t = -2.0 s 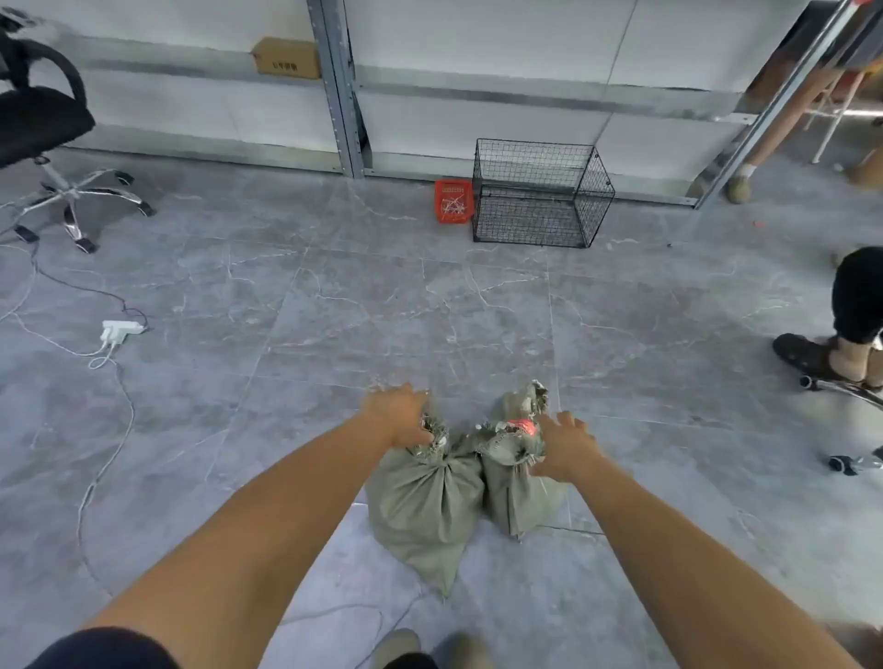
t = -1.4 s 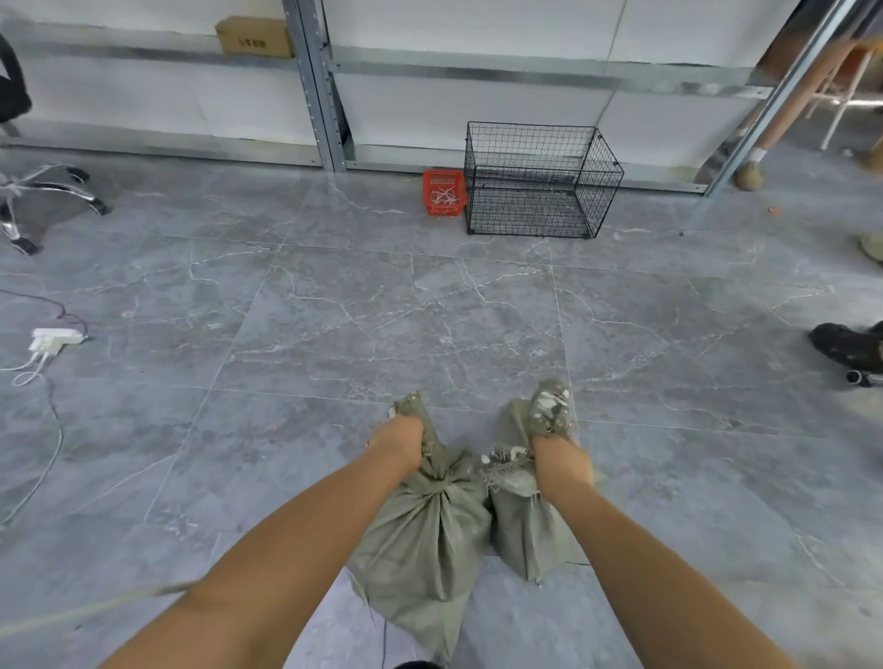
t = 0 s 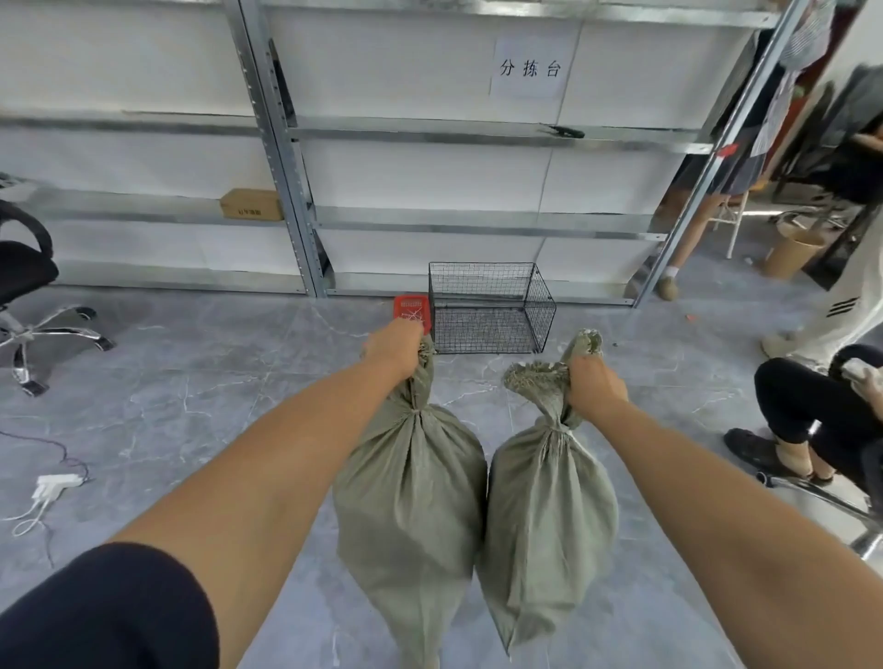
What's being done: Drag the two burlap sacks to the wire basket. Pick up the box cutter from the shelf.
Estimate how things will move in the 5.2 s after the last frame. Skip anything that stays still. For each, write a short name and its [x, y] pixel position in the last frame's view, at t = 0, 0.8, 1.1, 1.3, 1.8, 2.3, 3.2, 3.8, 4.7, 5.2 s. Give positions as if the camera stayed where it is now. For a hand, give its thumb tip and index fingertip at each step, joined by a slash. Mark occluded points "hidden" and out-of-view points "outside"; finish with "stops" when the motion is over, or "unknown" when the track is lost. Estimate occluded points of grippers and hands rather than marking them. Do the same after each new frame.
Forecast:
green burlap sack: [411, 510] [459, 351] [463, 330] [463, 327] [465, 346] [466, 376] stops
green burlap sack: [548, 517] [545, 339] [536, 317] [529, 314] [522, 320] [517, 348] stops
left hand: [399, 346]/[412, 348] [459, 246]/[466, 248] [463, 238]/[470, 241] [468, 240]/[472, 243] [469, 260]/[470, 262] [465, 288]/[470, 289] [503, 177]/[498, 167] [566, 142]/[557, 132] [600, 122]/[587, 115] [581, 125]/[568, 123]
right hand: [583, 385]/[579, 368] [566, 258]/[558, 251] [556, 253]/[552, 251] [550, 254]/[546, 253] [540, 263]/[534, 265] [528, 297]/[526, 296] [537, 186]/[553, 171] [591, 148]/[606, 126] [614, 129]/[616, 110] [590, 124]/[587, 119]

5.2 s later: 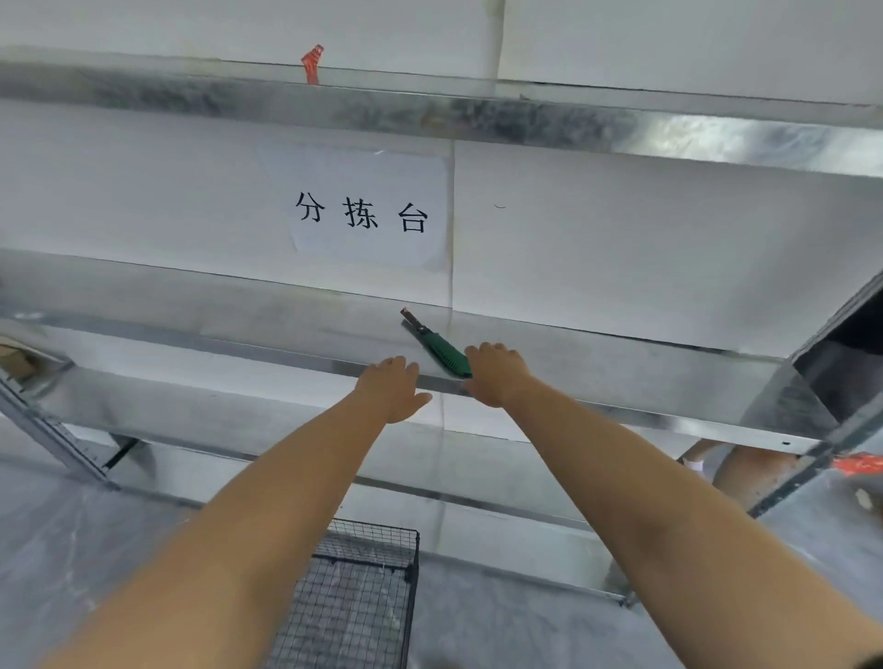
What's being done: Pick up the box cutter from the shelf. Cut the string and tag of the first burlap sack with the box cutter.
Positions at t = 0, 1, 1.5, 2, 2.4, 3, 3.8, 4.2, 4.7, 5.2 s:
green-handled box cutter: [441, 349] [439, 345] [462, 401] [439, 533] outside outside hidden outside outside outside
left hand: [430, 391]/[411, 366] [404, 373]/[391, 348] [398, 445]/[389, 402] [336, 578]/[327, 507] outside outside unknown
right hand: [465, 379]/[470, 354] [448, 360]/[448, 342] [477, 430]/[477, 401] [454, 570]/[458, 524] outside outside unknown

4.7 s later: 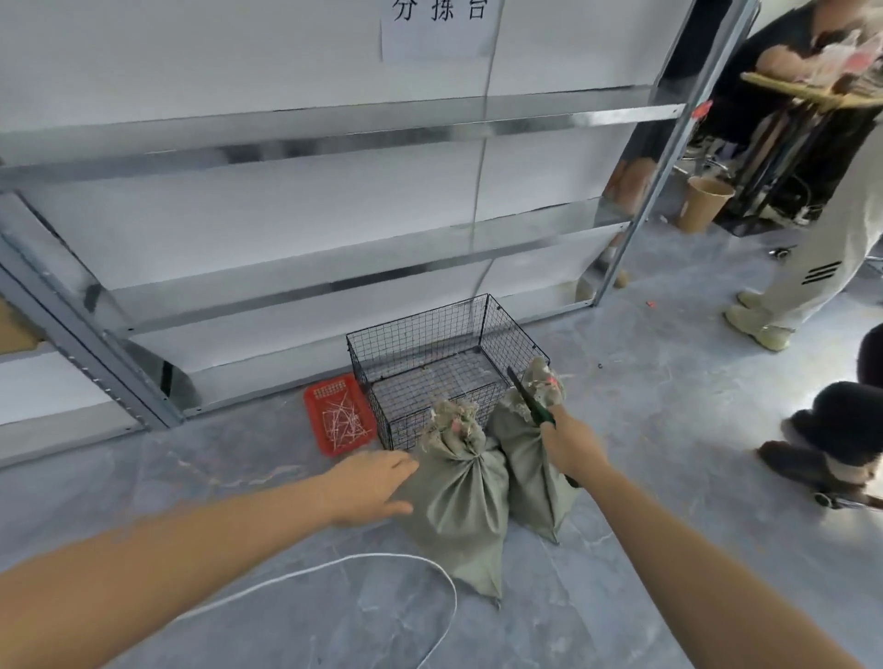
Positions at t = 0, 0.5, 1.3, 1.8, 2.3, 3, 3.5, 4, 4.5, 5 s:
green burlap sack: [455, 503] [455, 503] [466, 484] [469, 487] [471, 493] [471, 500] [466, 495] stops
green-handled box cutter: [542, 415] [516, 478] [506, 492] [504, 483] [505, 484] [504, 485] [512, 493] stops
white zip tie string: hidden [474, 458] [474, 458] [474, 458] [483, 477] [484, 479] [472, 470] stops
left hand: [416, 502]/[422, 452] [473, 480]/[476, 459] [476, 464]/[479, 441] [468, 463]/[480, 447] [482, 471]/[483, 463] [487, 480]/[496, 466] [478, 476]/[478, 456] stops
right hand: [547, 425]/[548, 414] [499, 475]/[505, 477] [492, 479]/[488, 477] [498, 479]/[494, 484] [488, 480]/[491, 470] [492, 477]/[488, 482] [509, 490]/[507, 502] stops

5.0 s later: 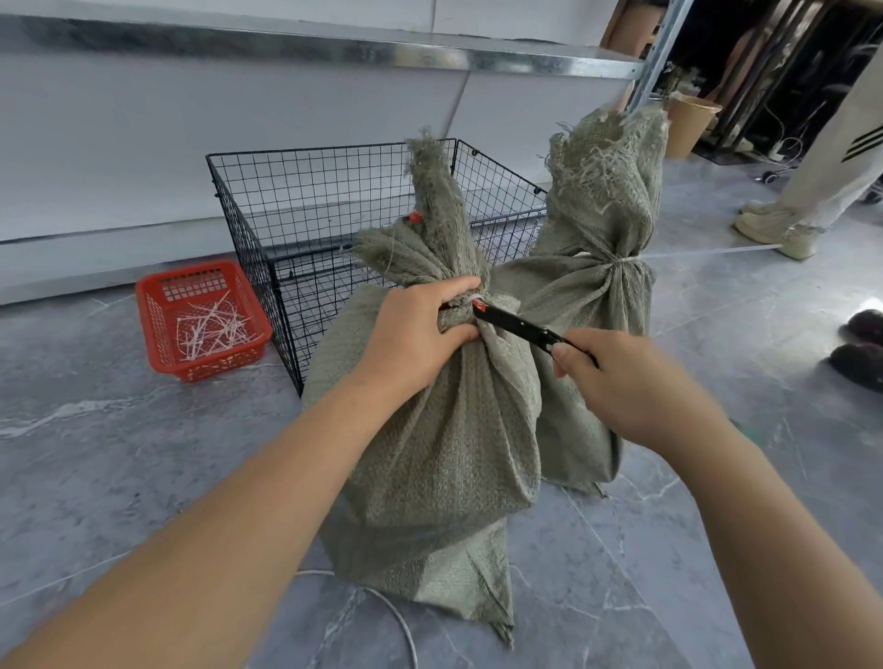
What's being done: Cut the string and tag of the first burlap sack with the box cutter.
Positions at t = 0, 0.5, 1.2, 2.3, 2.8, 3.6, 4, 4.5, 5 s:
green burlap sack: [435, 428] [430, 430] [426, 455] [448, 458] [426, 440] [419, 454] [424, 459] [427, 444] [377, 435]
green-handled box cutter: [566, 349] [552, 359] [525, 405] [610, 360] [582, 377] [529, 324] [544, 327] [551, 324] [445, 293]
white zip tie string: [466, 301] [465, 293] [471, 297] [506, 313] [449, 279] [450, 294] [473, 298] [438, 304] [230, 272]
left hand: [480, 324]/[478, 266] [474, 320]/[475, 257] [470, 319]/[473, 312] [498, 340]/[497, 304] [468, 308]/[458, 297] [457, 297]/[443, 288] [485, 305]/[476, 315] [416, 300]/[422, 320] [237, 298]/[258, 305]
right hand: [552, 338]/[563, 375] [537, 348]/[543, 382] [510, 369]/[501, 405] [567, 319]/[569, 356] [525, 341]/[537, 365] [466, 306]/[501, 295] [486, 305]/[522, 297] [502, 301]/[534, 296] [411, 277]/[435, 229]

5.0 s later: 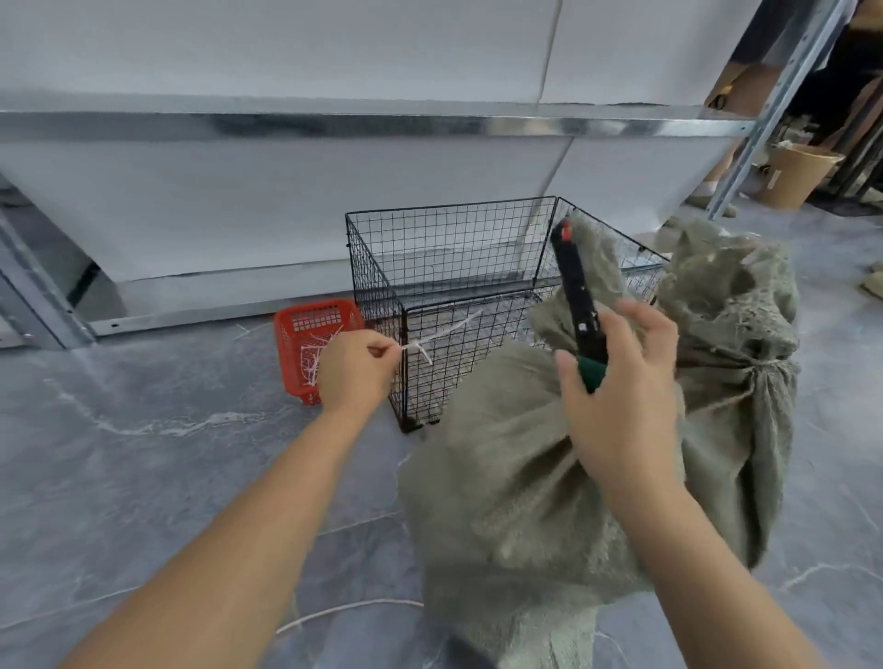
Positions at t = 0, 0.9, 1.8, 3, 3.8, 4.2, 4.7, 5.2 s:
green burlap sack: [517, 483] [541, 392] [579, 481] [606, 510] [601, 516] [601, 525] [602, 527] [613, 531]
green-handled box cutter: [592, 361] [489, 408] [672, 373] [797, 346] [768, 385] [794, 364] [786, 378] [787, 349]
left hand: [392, 346]/[408, 353] [350, 390]/[342, 388] [602, 335]/[533, 328] [653, 449]/[629, 431] [635, 377]/[627, 328] [664, 401]/[674, 373] [704, 384]/[662, 361] [696, 379]/[684, 396]
right hand: [562, 346]/[583, 304] [453, 405]/[452, 394] [623, 352]/[628, 343] [736, 290]/[764, 332] [685, 362]/[701, 369] [720, 333]/[756, 324] [701, 371]/[725, 335] [697, 339]/[738, 315]

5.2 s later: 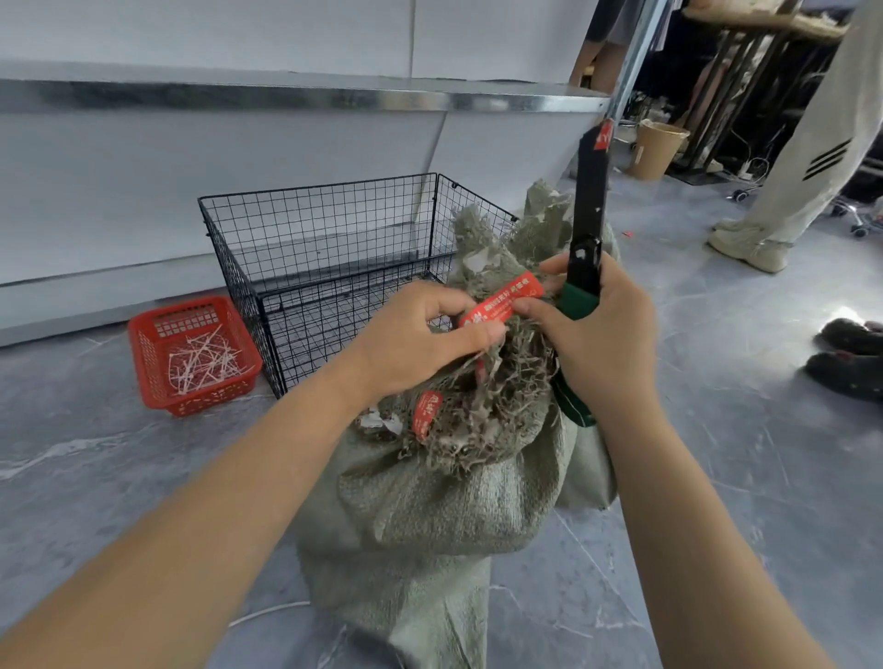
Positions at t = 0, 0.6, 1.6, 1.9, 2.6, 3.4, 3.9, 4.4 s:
green-handled box cutter: [579, 292] [577, 295] [588, 297] [593, 328] [584, 351] [545, 343] [608, 296] [553, 342]
left hand: [506, 331]/[498, 348] [498, 330]/[484, 360] [497, 323]/[525, 301] [489, 319]/[487, 278] [490, 341]/[474, 264] [466, 309]/[458, 304] [467, 330]/[457, 308] [458, 321]/[428, 256]
right hand: [509, 292]/[539, 265] [513, 290]/[538, 276] [567, 298]/[556, 268] [559, 340]/[537, 326] [561, 353]/[529, 333] [528, 338]/[510, 328] [590, 261]/[578, 259] [510, 344]/[528, 328]

